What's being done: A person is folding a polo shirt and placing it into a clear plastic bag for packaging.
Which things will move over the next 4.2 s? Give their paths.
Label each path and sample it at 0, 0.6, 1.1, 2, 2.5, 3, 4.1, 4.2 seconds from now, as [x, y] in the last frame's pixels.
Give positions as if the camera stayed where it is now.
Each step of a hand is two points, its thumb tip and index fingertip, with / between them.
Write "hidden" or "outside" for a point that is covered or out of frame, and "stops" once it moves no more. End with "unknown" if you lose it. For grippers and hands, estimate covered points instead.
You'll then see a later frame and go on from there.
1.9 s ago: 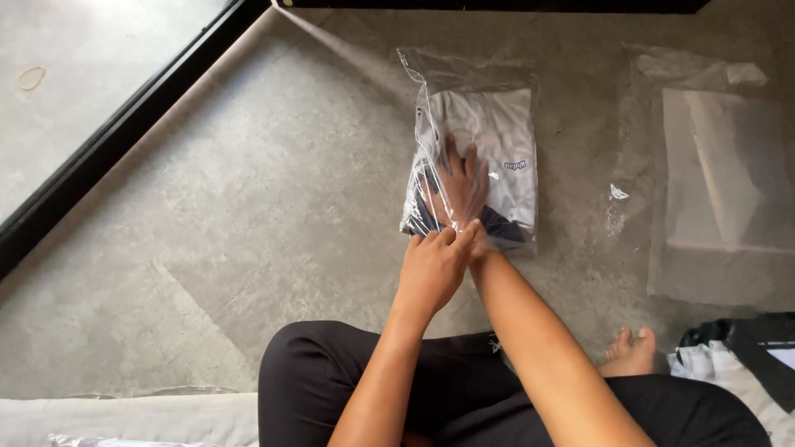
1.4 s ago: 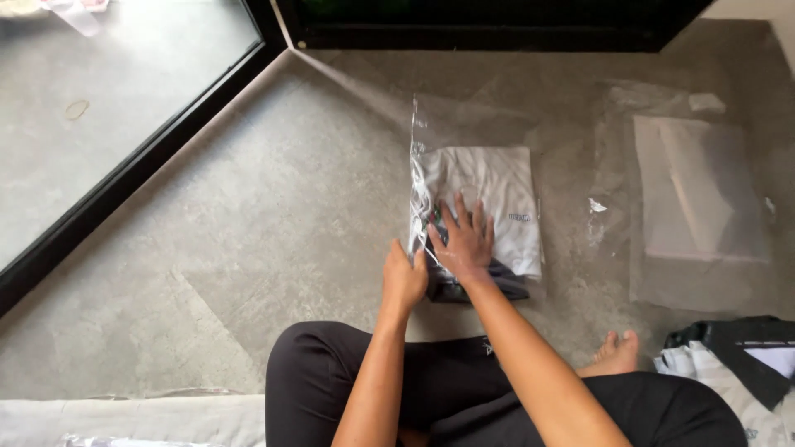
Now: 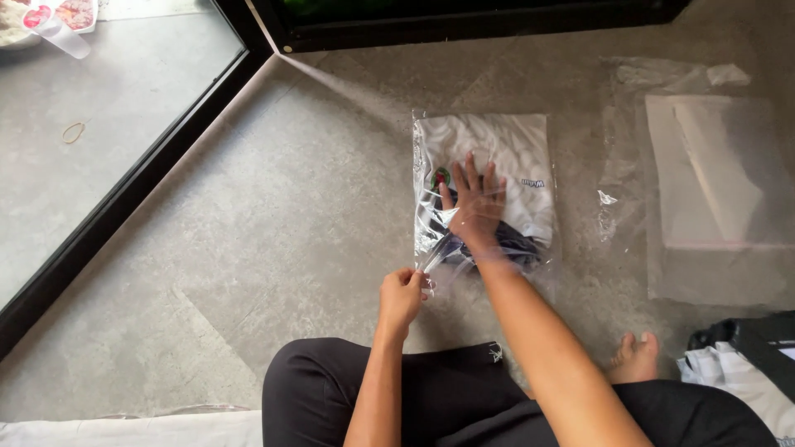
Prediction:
folded grey polo shirt with black collar: [484, 190] [484, 206] [482, 206] [477, 218] [474, 219] [476, 222] [475, 218] [474, 214]
clear plastic bag: [484, 204] [485, 224] [482, 225] [480, 234] [476, 241] [478, 246] [479, 240] [480, 240]
left hand: [418, 273]/[427, 277] [423, 308]/[422, 319] [414, 296]/[412, 305] [410, 296]/[408, 299] [407, 295]/[403, 298] [406, 298]/[404, 300] [491, 332]/[490, 327] [493, 337]/[487, 336]
right hand: [439, 186]/[455, 163] [440, 209]/[457, 184] [420, 229]/[422, 195] [457, 248]/[461, 218] [434, 305]/[439, 278] [449, 301]/[468, 275] [467, 265]/[484, 243] [470, 261]/[492, 240]

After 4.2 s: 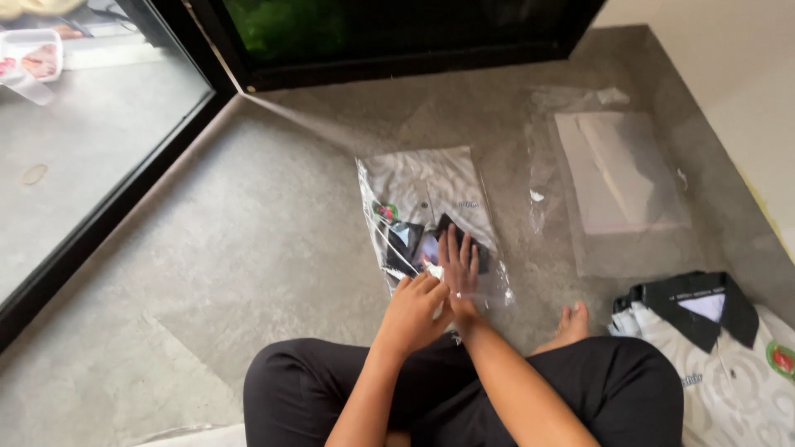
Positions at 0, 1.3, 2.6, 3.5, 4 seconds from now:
left hand: [447, 303]/[441, 302] [462, 282]/[466, 267] [472, 275]/[474, 261] [474, 282]/[475, 273] [473, 287]/[473, 280]
right hand: [427, 255]/[443, 234] [425, 218]/[440, 201] [428, 205]/[449, 183] [422, 212]/[444, 185] [412, 247]/[437, 219]

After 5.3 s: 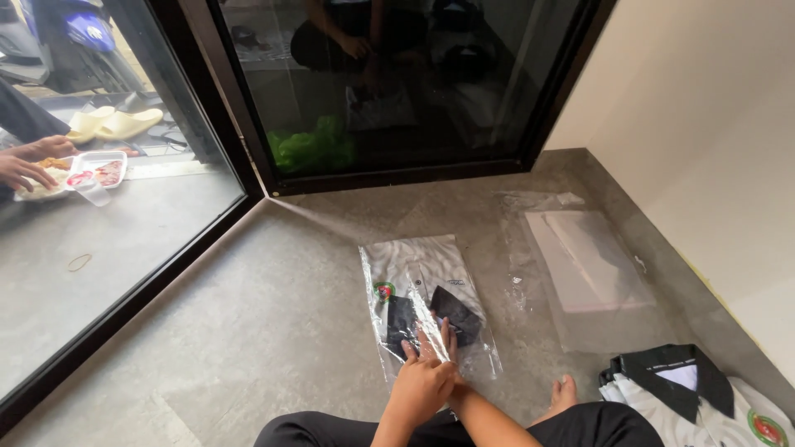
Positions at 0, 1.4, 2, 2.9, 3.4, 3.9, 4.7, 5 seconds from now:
clear plastic bag: [426, 310] [419, 291] [429, 297] [418, 294] [419, 303] [420, 306] [412, 309] [410, 306]
left hand: [450, 378]/[449, 375] [458, 333]/[455, 332] [459, 364]/[462, 341] [412, 333]/[402, 309] [418, 351]/[403, 329] [413, 351]/[396, 337] [465, 289]/[455, 289] [453, 289]/[448, 289]
right hand: [403, 346]/[420, 322] [413, 280]/[429, 259] [413, 319]/[424, 290] [441, 321]/[441, 325] [446, 325]/[445, 306] [453, 320]/[462, 304] [469, 311]/[468, 313] [460, 321]/[464, 320]

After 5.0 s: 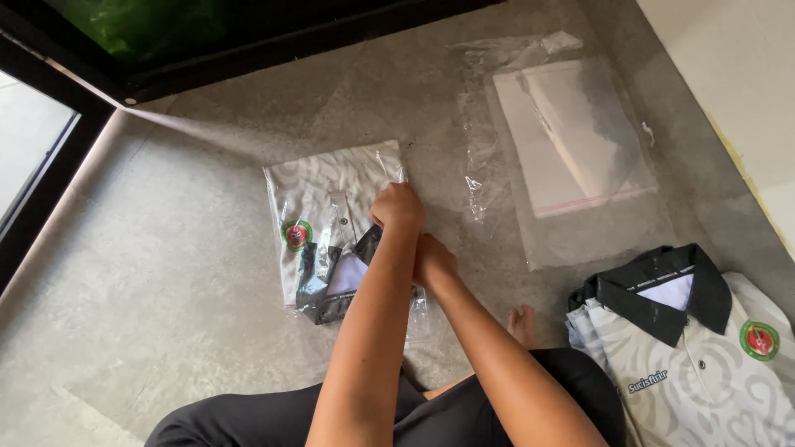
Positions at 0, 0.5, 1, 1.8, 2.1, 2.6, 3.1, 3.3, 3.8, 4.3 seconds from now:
folded grey polo shirt with black collar: [343, 228] [354, 224] [410, 215] [321, 256] [348, 246] [356, 244] [327, 255] [331, 255] [336, 244] [333, 247]
clear plastic bag: [345, 241] [356, 244] [408, 237] [324, 274] [356, 264] [364, 262] [335, 273] [339, 273] [343, 262] [340, 263]
left hand: [405, 207]/[401, 206] [406, 199]/[400, 195] [394, 204]/[399, 199] [257, 281]/[252, 283] [293, 275]/[286, 270] [305, 277]/[304, 278] [315, 273]/[281, 246] [330, 271]/[296, 236] [337, 266]/[308, 232] [323, 247]/[293, 218]
right hand: [405, 263]/[415, 253] [441, 227]/[439, 230] [441, 206]/[436, 224] [388, 276]/[393, 267] [421, 252]/[428, 247] [387, 262]/[401, 222] [353, 272]/[362, 236] [347, 265]/[357, 225] [344, 259]/[356, 223] [349, 234]/[361, 201]

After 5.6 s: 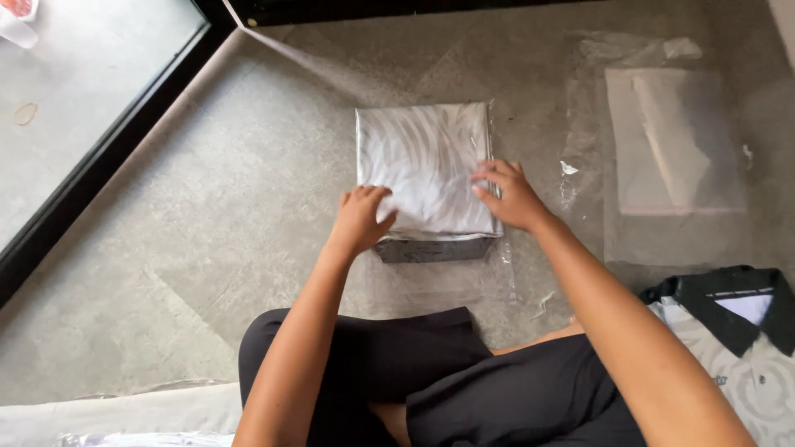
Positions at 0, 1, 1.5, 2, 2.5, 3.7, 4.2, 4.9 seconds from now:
clear plastic bag: [430, 200] [427, 187] [426, 191] [425, 185] stops
left hand: [395, 215]/[391, 194] [407, 268]/[405, 259] [408, 291]/[396, 260] [369, 256]/[367, 251] [366, 247]/[364, 247] [367, 235]/[363, 240] [367, 234]/[365, 238] [403, 252]/[396, 245]
right hand: [475, 193]/[471, 181] [459, 303]/[466, 257] [477, 261]/[468, 254] [481, 252]/[473, 247] [499, 252]/[499, 242] [512, 239]/[514, 235] [466, 254]/[467, 240] [476, 260]/[479, 235]

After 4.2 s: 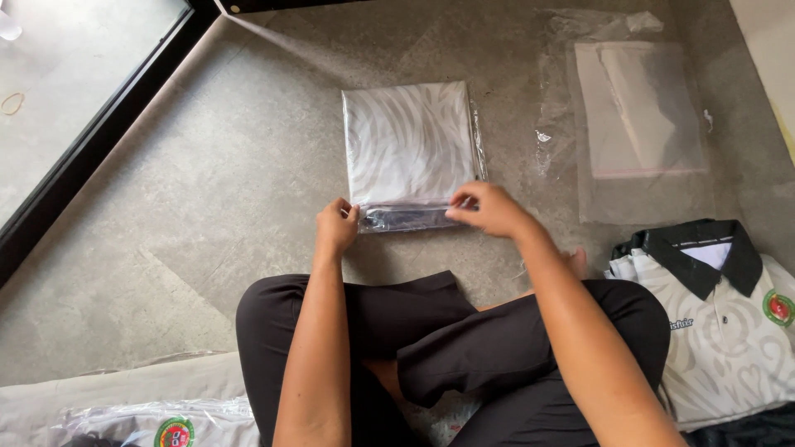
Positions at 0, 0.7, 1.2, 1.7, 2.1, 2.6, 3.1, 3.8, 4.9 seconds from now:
folded grey polo shirt with black collar: [411, 156] [409, 153] [412, 154] [410, 149] [412, 149] [415, 156] [410, 155] [419, 166] [435, 228]
clear plastic bag: [414, 158] [412, 154] [415, 154] [413, 149] [415, 149] [416, 156] [412, 155] [420, 166] [435, 227]
left hand: [355, 208]/[352, 213] [390, 219]/[383, 212] [387, 234]/[377, 207] [387, 222]/[367, 213] [374, 226]/[366, 211] [373, 199]/[363, 199] [363, 191]/[354, 194] [375, 203]/[350, 187] [362, 197]/[361, 205]
right hand: [451, 218]/[451, 206] [460, 228]/[463, 206] [470, 235]/[466, 204] [465, 217]/[464, 208] [468, 202]/[470, 201] [475, 205]/[479, 204] [475, 213]/[474, 197] [481, 180]/[485, 174] [493, 182]/[494, 188]

